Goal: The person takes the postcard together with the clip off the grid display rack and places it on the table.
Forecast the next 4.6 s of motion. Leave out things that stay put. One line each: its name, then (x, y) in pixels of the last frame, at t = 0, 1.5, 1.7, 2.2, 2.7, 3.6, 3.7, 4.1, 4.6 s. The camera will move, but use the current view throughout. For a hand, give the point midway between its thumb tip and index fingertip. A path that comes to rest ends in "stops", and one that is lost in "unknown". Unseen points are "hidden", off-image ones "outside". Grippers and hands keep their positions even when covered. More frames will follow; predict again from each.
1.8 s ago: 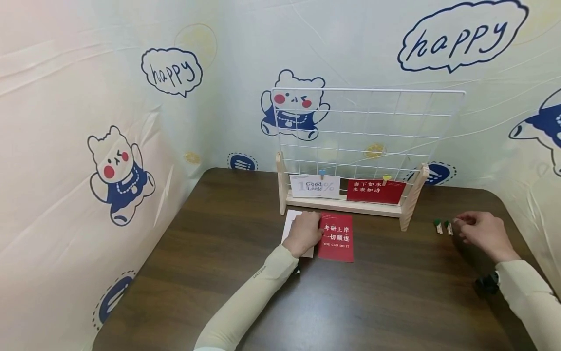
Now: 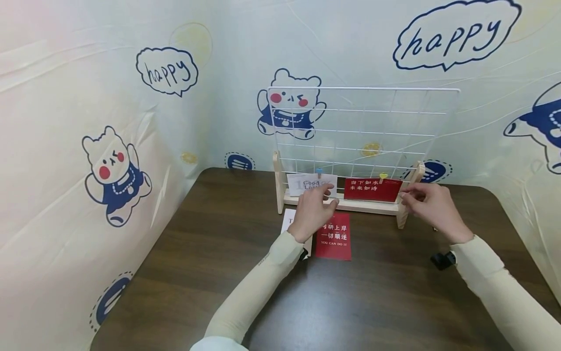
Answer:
wide red postcard with Chinese text: (372, 190) (372, 190) (372, 190) (370, 189) (369, 190) (367, 195) (367, 196) (369, 202) (374, 212)
wooden clip with yellow top: (382, 177) (382, 177) (383, 178) (383, 178) (382, 178) (394, 174) (400, 176) (427, 183) (446, 198)
left hand: (328, 194) (342, 184) (343, 183) (342, 183) (343, 182) (339, 185) (338, 186) (337, 191) (342, 200)
right hand: (395, 195) (375, 175) (375, 175) (375, 175) (373, 176) (386, 171) (391, 173) (421, 180) (442, 194)

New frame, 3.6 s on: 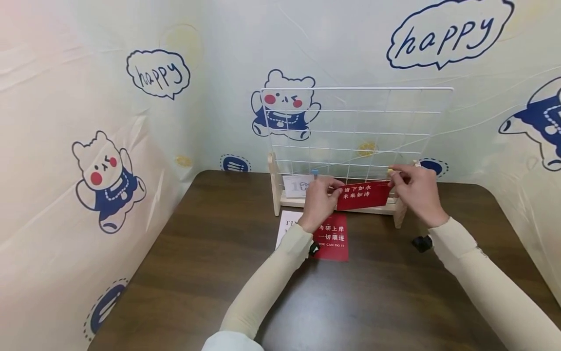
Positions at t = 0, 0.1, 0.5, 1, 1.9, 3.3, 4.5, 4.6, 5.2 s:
wide red postcard with Chinese text: (363, 195) (363, 196) (365, 202) (370, 212) (382, 228) (384, 239) (385, 243) (384, 243) (376, 245)
wooden clip with yellow top: (390, 174) (395, 176) (423, 182) (442, 197) (455, 212) (455, 222) stops
left hand: (335, 186) (334, 187) (333, 192) (338, 201) (352, 214) (352, 222) (352, 226) (352, 225) (336, 209)
right hand: (381, 172) (387, 173) (417, 180) (438, 193) (449, 210) (449, 220) (447, 220) (447, 220) (445, 214)

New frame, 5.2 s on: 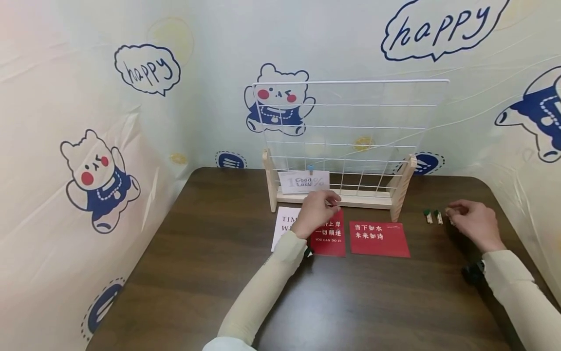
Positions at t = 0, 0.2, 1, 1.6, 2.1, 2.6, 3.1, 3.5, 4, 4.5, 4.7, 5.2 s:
white Good Luck postcard: (304, 181) (304, 181) (304, 181) (304, 181) (304, 181) (303, 182) (302, 183) (301, 183) (301, 184) (304, 186) (308, 188) (314, 190)
wooden clip with blue top: (311, 170) (311, 170) (311, 170) (311, 170) (311, 170) (310, 168) (311, 169) (312, 170) (312, 169) (316, 166) (322, 165) (344, 169)
left hand: (332, 205) (321, 198) (280, 181) (270, 178) (275, 181) (278, 181) (273, 179) (271, 180) (271, 179) (274, 180) (277, 182) (280, 184)
right hand: (441, 208) (436, 201) (378, 188) (333, 173) (310, 167) (302, 166) (301, 166) (302, 166) (302, 166) (305, 162) (311, 162) (335, 168)

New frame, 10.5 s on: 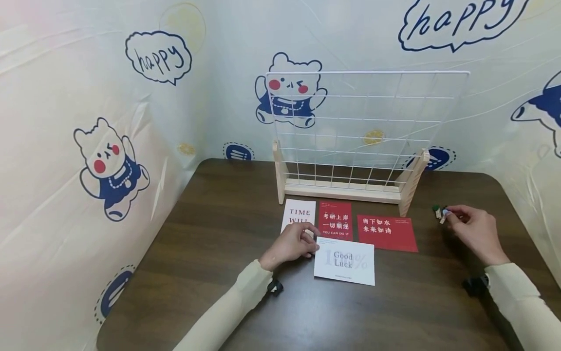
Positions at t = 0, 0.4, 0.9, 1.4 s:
left hand: (312, 243) (311, 250) stops

